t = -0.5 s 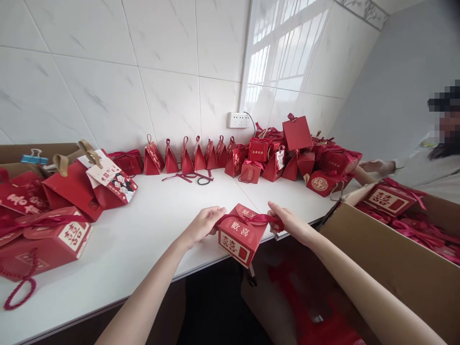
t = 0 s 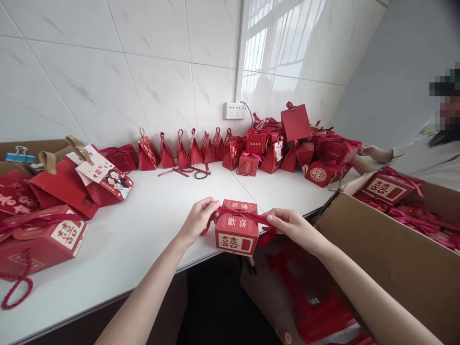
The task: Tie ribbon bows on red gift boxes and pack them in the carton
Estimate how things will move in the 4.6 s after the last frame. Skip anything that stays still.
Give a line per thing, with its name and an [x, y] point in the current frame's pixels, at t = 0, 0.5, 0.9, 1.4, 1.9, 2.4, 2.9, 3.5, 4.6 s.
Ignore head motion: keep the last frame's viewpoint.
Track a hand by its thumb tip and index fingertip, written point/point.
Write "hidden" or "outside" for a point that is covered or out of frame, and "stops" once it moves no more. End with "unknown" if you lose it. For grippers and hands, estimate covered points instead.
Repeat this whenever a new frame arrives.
left hand: [222, 202]/[213, 214] [218, 210]/[210, 223] [210, 215]/[200, 227] [237, 168]/[237, 182] [244, 162]/[254, 150] [206, 201]/[205, 206] [221, 212]/[210, 223] [221, 217]/[209, 230] [226, 215]/[221, 220]
right hand: [265, 217]/[269, 229] [263, 219]/[271, 227] [276, 211]/[274, 210] [262, 179]/[254, 180] [259, 154]/[259, 171] [282, 195]/[273, 212] [256, 218]/[262, 226] [261, 226]/[267, 230] [234, 211]/[230, 208]

